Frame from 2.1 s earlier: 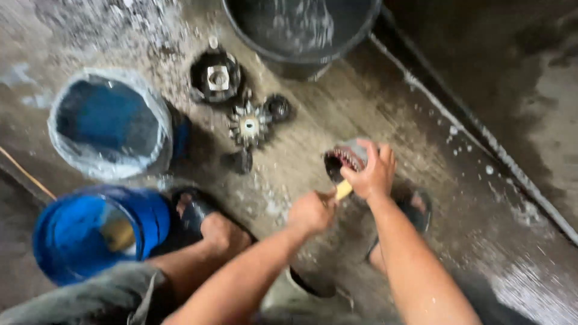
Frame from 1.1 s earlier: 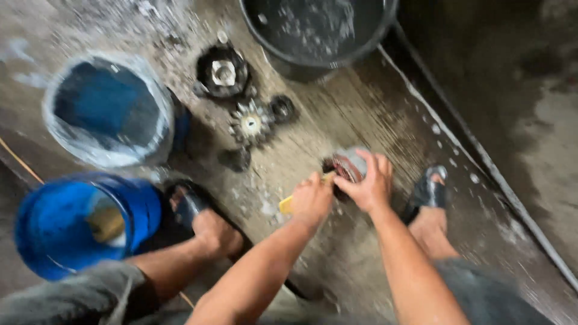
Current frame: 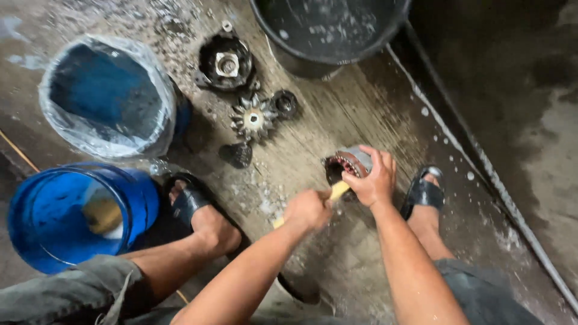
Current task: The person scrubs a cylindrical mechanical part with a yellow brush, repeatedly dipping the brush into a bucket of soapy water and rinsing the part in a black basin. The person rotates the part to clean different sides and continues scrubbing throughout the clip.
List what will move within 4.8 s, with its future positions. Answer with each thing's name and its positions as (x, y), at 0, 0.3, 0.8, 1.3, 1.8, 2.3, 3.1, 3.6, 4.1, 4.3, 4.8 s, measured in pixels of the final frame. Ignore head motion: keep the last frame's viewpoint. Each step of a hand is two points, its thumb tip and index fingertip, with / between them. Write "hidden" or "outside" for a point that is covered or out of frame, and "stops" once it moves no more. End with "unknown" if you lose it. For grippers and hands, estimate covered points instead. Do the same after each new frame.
yellow-handled scrub brush: (314, 205) (333, 205) (322, 190) (310, 205) (304, 178) (319, 167) (332, 192) (332, 217) (321, 184) (339, 193) (331, 203)
cylindrical stator with copper windings: (350, 170) (349, 166) (354, 159) (363, 162) (353, 159) (358, 154) (361, 164) (359, 166) (362, 155) (360, 158) (357, 163)
left hand: (328, 205)/(332, 190) (342, 191)/(340, 199) (329, 190)/(327, 194) (315, 185)/(326, 184) (328, 183)/(333, 172) (336, 176)/(342, 163) (348, 196)/(352, 179) (343, 212)/(344, 194) (337, 194)/(342, 177) (352, 196)/(353, 183) (339, 198)/(335, 196)
right hand: (344, 178)/(361, 149) (345, 162)/(360, 138) (344, 162)/(360, 137) (357, 175)/(390, 146) (352, 162)/(378, 134) (357, 162)/(381, 134) (362, 176)/(386, 145) (361, 176)/(383, 146) (360, 171)/(382, 142) stops

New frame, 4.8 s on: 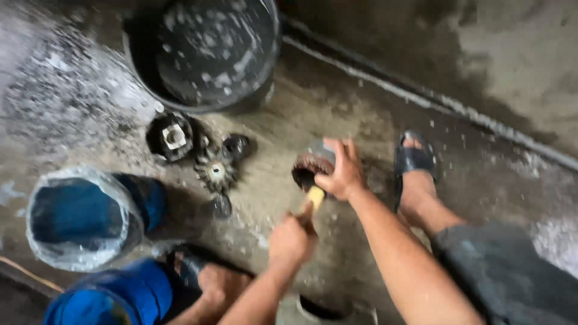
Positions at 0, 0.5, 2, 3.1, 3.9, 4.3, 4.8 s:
yellow-handled scrub brush: (301, 219) (287, 200) (279, 214) (280, 206) (160, 244) (79, 270) (257, 227)
cylindrical stator with copper windings: (315, 168) (314, 161) (296, 169) (300, 164) (296, 164) (287, 166) (294, 167)
left hand: (304, 213)/(304, 210) (305, 201)/(308, 194) (292, 207)/(294, 185) (295, 202)/(298, 181) (126, 199)/(125, 203) (69, 245)/(84, 231) (261, 218)/(262, 210)
right hand: (319, 170)/(327, 136) (311, 172)/(321, 134) (301, 185)/(296, 140) (309, 176)/(300, 133) (303, 176)/(302, 133) (288, 176)/(281, 139) (294, 176)/(291, 139)

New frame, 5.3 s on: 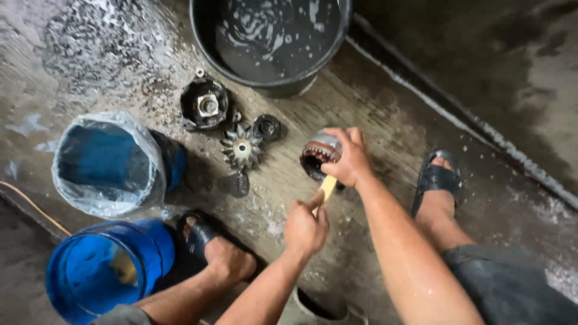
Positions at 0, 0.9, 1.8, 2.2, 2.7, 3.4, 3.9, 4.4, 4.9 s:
yellow-handled scrub brush: (314, 208) (318, 218) (286, 215) (288, 217) (297, 218) (299, 213) (285, 204) (283, 199) (298, 212)
cylindrical stator with copper windings: (324, 157) (317, 167) (319, 179) (319, 172) (320, 178) (324, 177) (316, 168) (302, 160) (301, 164)
left hand: (319, 203)/(321, 188) (323, 195)/(326, 193) (303, 218)/(310, 201) (306, 217)/(312, 199) (315, 214)/(316, 193) (318, 213)/(321, 198) (303, 204)/(313, 188) (300, 198)/(306, 181) (301, 206)/(303, 195)
right hand: (323, 165)/(327, 130) (309, 174)/(311, 142) (320, 191)/(317, 158) (321, 183)/(318, 151) (320, 186)/(317, 153) (325, 182)/(319, 151) (315, 175)/(314, 144) (304, 181)/(301, 140) (309, 186)/(299, 142)

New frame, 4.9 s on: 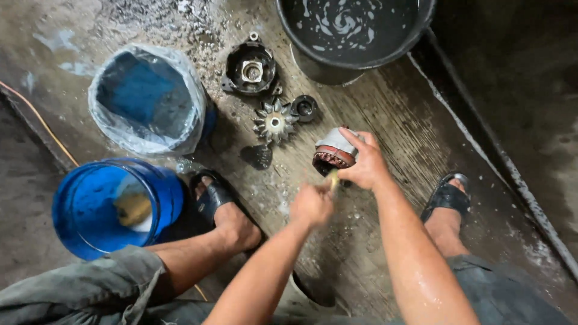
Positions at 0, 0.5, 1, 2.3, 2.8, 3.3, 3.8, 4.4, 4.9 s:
yellow-handled scrub brush: (322, 199) (314, 189) (328, 185) (333, 196) (328, 192) (306, 185) (137, 115) (151, 129) (168, 171)
cylindrical stator with copper windings: (337, 153) (342, 153) (335, 144) (335, 146) (345, 149) (340, 152) (340, 157) (329, 163) (338, 168)
left hand: (329, 193)/(330, 184) (327, 187)/(335, 166) (338, 191)/(340, 176) (340, 191)/(341, 175) (336, 192)/(342, 179) (320, 181)/(330, 163) (158, 116)/(151, 108) (154, 116)/(158, 110) (162, 145)/(165, 144)
right hand: (340, 176)/(341, 132) (347, 167)/(350, 124) (339, 165)/(340, 124) (338, 153)/(333, 119) (353, 161)/(353, 125) (343, 160)/(345, 125) (334, 171)/(365, 130) (331, 182)/(347, 134) (337, 164)/(360, 144)

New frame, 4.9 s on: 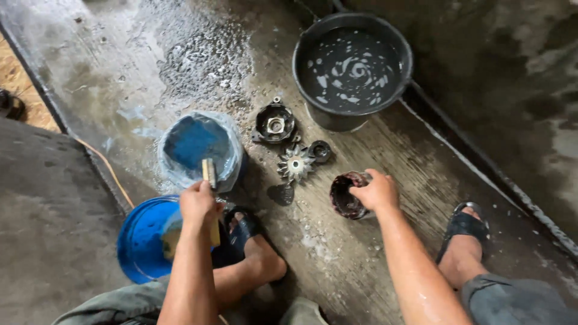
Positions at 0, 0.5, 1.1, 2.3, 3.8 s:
yellow-handled scrub brush: (211, 201) (270, 209) (350, 246) (329, 228) (325, 212)
cylindrical stator with copper windings: (351, 195) (353, 201) (354, 197) (353, 190) (330, 176)
left hand: (209, 180)/(210, 181) (276, 205)/(268, 209) (353, 242)/(354, 236) (345, 221)/(347, 209) (337, 206)/(342, 202)
right hand: (350, 191)/(368, 174) (357, 181)/(363, 176) (368, 184)/(366, 184) (366, 168)/(367, 170) (328, 172)/(339, 163)

